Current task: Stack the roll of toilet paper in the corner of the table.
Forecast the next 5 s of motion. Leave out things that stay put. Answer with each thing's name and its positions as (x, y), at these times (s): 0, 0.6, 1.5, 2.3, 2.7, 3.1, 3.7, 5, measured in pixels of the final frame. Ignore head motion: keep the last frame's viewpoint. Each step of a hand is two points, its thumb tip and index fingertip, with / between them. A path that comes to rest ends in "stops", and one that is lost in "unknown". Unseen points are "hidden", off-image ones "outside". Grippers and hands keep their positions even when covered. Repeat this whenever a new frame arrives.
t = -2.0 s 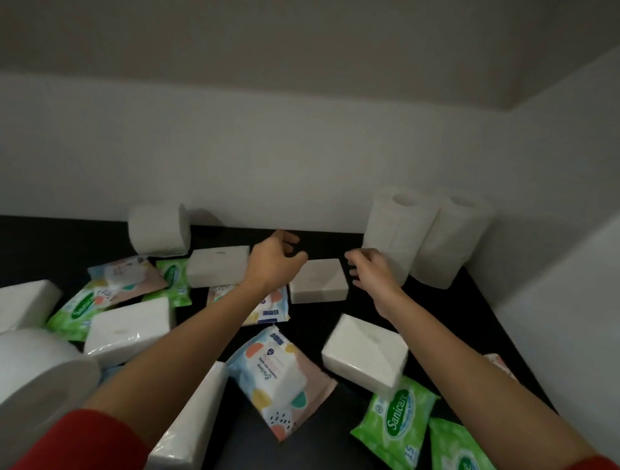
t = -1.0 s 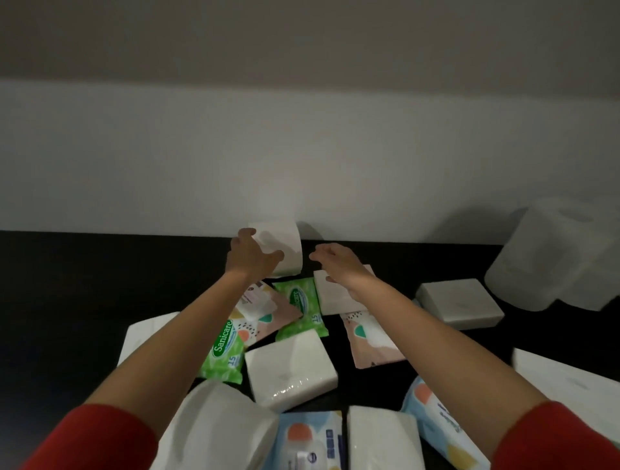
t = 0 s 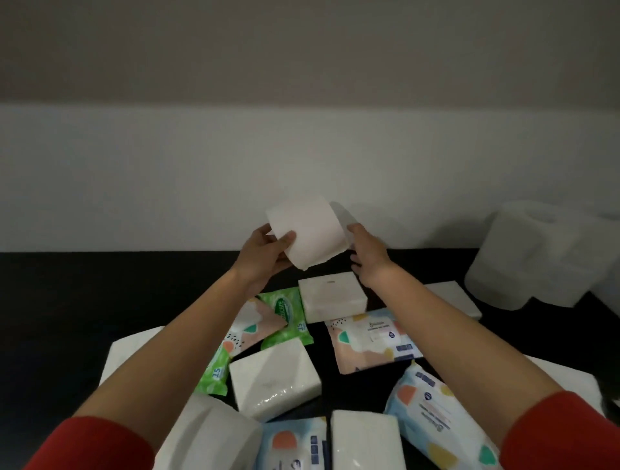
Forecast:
white toilet paper roll: (308, 233) (537, 300) (578, 317) (569, 312) (570, 312) (579, 312) (587, 325) (587, 325)
left hand: (294, 235)/(285, 226) (526, 267)/(534, 285) (580, 298)/(562, 306) (574, 294)/(547, 296) (575, 294)/(544, 296) (566, 291)/(540, 290) (471, 310)/(455, 300) (240, 450)/(212, 381)
right hand: (348, 228)/(345, 235) (566, 286)/(560, 283) (605, 308)/(594, 307) (604, 301)/(596, 297) (605, 300)/(597, 297) (614, 281)/(613, 273) (495, 296)/(495, 287) (253, 407)/(254, 405)

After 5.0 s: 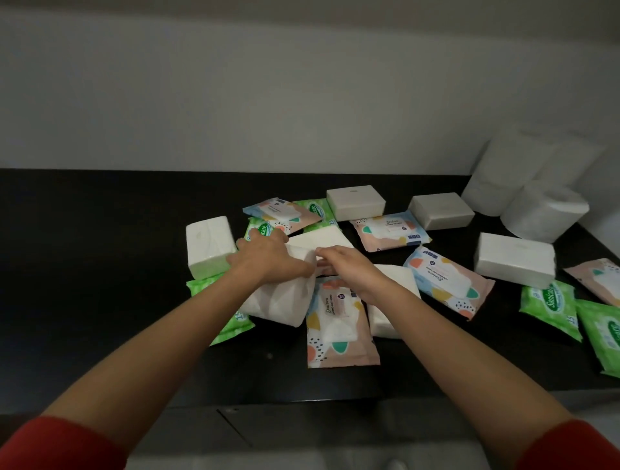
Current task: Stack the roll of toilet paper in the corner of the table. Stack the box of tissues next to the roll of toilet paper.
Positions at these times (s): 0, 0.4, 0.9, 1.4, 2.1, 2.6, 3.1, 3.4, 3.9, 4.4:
white toilet paper roll: (281, 286) (337, 236) (491, 212) (579, 195) (575, 177) (566, 181) (560, 182) (560, 183) (560, 182) (573, 184)
left hand: (314, 267)/(282, 238) (346, 202)/(336, 209) (495, 177)/(495, 189) (593, 160)/(600, 175) (600, 152)/(578, 162) (596, 153)/(561, 169) (584, 155)/(548, 174) (588, 153)/(547, 172) (580, 150)/(549, 167) (528, 176)/(497, 170)
right hand: (317, 249)/(313, 254) (366, 212)/(359, 220) (547, 182)/(505, 187) outside/(586, 177) outside/(590, 161) (617, 158)/(583, 163) (614, 158)/(586, 163) (613, 160)/(591, 163) outside/(603, 157) (580, 139)/(578, 130)

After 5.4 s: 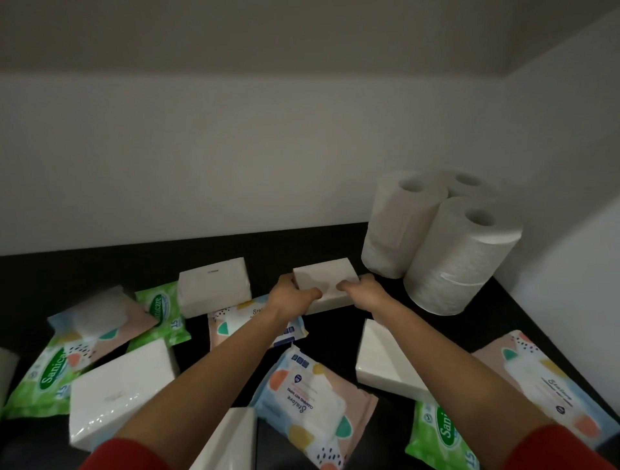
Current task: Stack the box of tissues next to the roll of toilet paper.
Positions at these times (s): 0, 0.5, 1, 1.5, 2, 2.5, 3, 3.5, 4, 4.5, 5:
white tissue pack: (326, 283) (333, 263) (338, 261) (339, 260) (336, 258) (335, 268) stops
white tissue pack: (387, 361) (387, 361) (387, 361) (387, 361) (387, 361) (387, 361) (398, 355) (392, 344) (337, 277) (331, 247) (337, 249)
left hand: (320, 292)/(299, 276) (325, 273)/(316, 258) (325, 275)/(317, 261) (326, 272)/(317, 261) (324, 272)/(314, 261) (336, 289)/(314, 272) (374, 338)/(356, 320) (374, 333)/(355, 319) (319, 264)/(302, 260) (308, 239)/(294, 244) (320, 246)/(307, 247)
right hand: (337, 283)/(356, 277) (341, 277)/(352, 263) (355, 275)/(358, 264) (356, 274)/(356, 269) (351, 271)/(355, 268) (367, 275)/(379, 270) (402, 322)/(427, 312) (395, 322)/(411, 312) (361, 271)/(363, 265) (344, 255)/(351, 238) (351, 254)/(358, 239)

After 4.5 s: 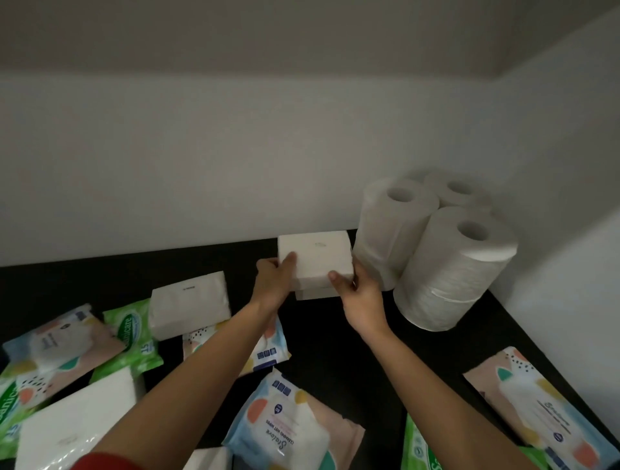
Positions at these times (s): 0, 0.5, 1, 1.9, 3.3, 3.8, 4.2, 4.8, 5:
white tissue pack: (316, 260) (323, 259) (326, 257) (325, 258) (326, 270) stops
white tissue pack: (190, 304) (190, 304) (190, 304) (190, 304) (187, 304) (207, 290) (278, 263) (328, 238) (329, 240)
left hand: (291, 253)/(276, 257) (303, 259)/(290, 259) (302, 259)/(299, 255) (298, 264)/(296, 266) (171, 309)/(159, 300) (185, 284)/(176, 274) (250, 262)/(239, 253) (304, 233)/(298, 228) (306, 236)/(299, 231)
right hand: (329, 271)/(337, 251) (337, 268)/(345, 251) (341, 265)/(349, 248) (350, 263)/(350, 255) (207, 304)/(215, 292) (234, 284)/(243, 281) (312, 258)/(315, 257) (362, 239)/(356, 232) (359, 245)/(355, 228)

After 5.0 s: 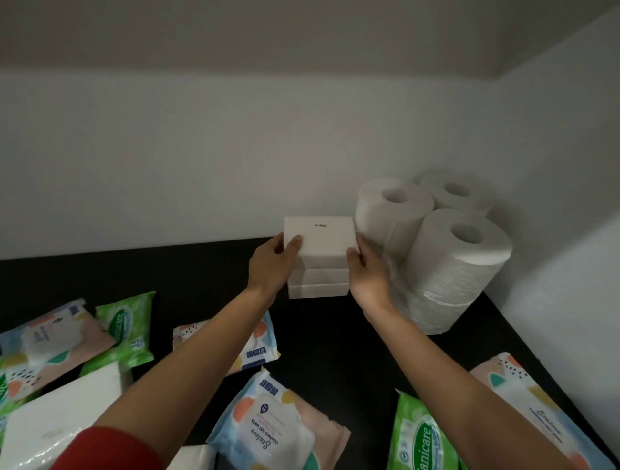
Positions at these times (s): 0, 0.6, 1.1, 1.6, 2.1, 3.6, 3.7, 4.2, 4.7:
white tissue pack: (58, 415) (58, 415) (58, 415) (58, 415) (58, 415) (58, 415) (58, 415) (66, 429) (145, 374)
left hand: (297, 235)/(292, 230) (294, 237)/(302, 241) (294, 238)/(302, 239) (296, 240)/(302, 244) (297, 241)/(301, 243) (148, 374)/(136, 323) (120, 397)/(112, 335) (89, 450)/(86, 360) (165, 396)/(149, 312)
right hand: (351, 246)/(347, 228) (356, 245)/(347, 247) (353, 247)/(344, 250) (351, 247)/(344, 252) (351, 247)/(345, 253) (187, 336)/(207, 314) (156, 351)/(177, 327) (106, 396)/(146, 362) (161, 344)/(199, 322)

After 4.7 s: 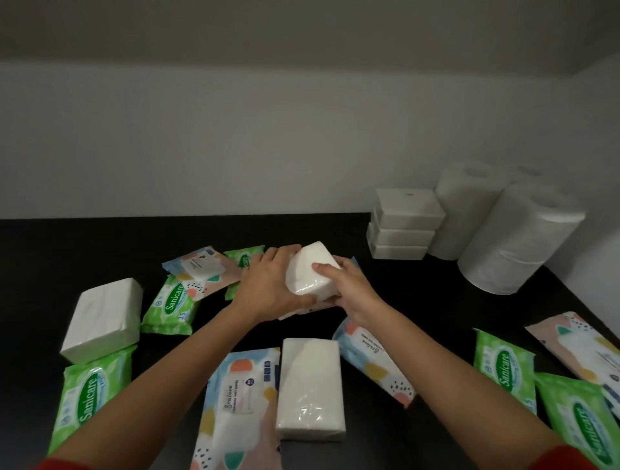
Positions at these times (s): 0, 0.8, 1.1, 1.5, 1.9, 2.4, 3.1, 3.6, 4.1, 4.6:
white tissue pack: (305, 278) (424, 269) (420, 269) (413, 268) stops
white tissue pack: (311, 388) (311, 388) (311, 388) (311, 388) (311, 388) (311, 388) (311, 388) (314, 381) (335, 367) (386, 322)
left hand: (317, 296)/(299, 241) (411, 267)/(389, 262) (406, 267)/(384, 258) (397, 264)/(381, 258) (397, 261)/(384, 257) (393, 257)/(373, 248) (340, 298)/(324, 279) (315, 345)/(296, 318) (322, 331)/(307, 320) (382, 292)/(378, 296)
right hand: (310, 262)/(324, 257) (440, 265)/(436, 263) (435, 268)/(435, 260) (428, 266)/(428, 257) (427, 264)/(428, 253) (427, 261)/(441, 252) (352, 288)/(354, 276) (322, 342)/(336, 340) (325, 333)/(333, 333) (379, 277)/(378, 282)

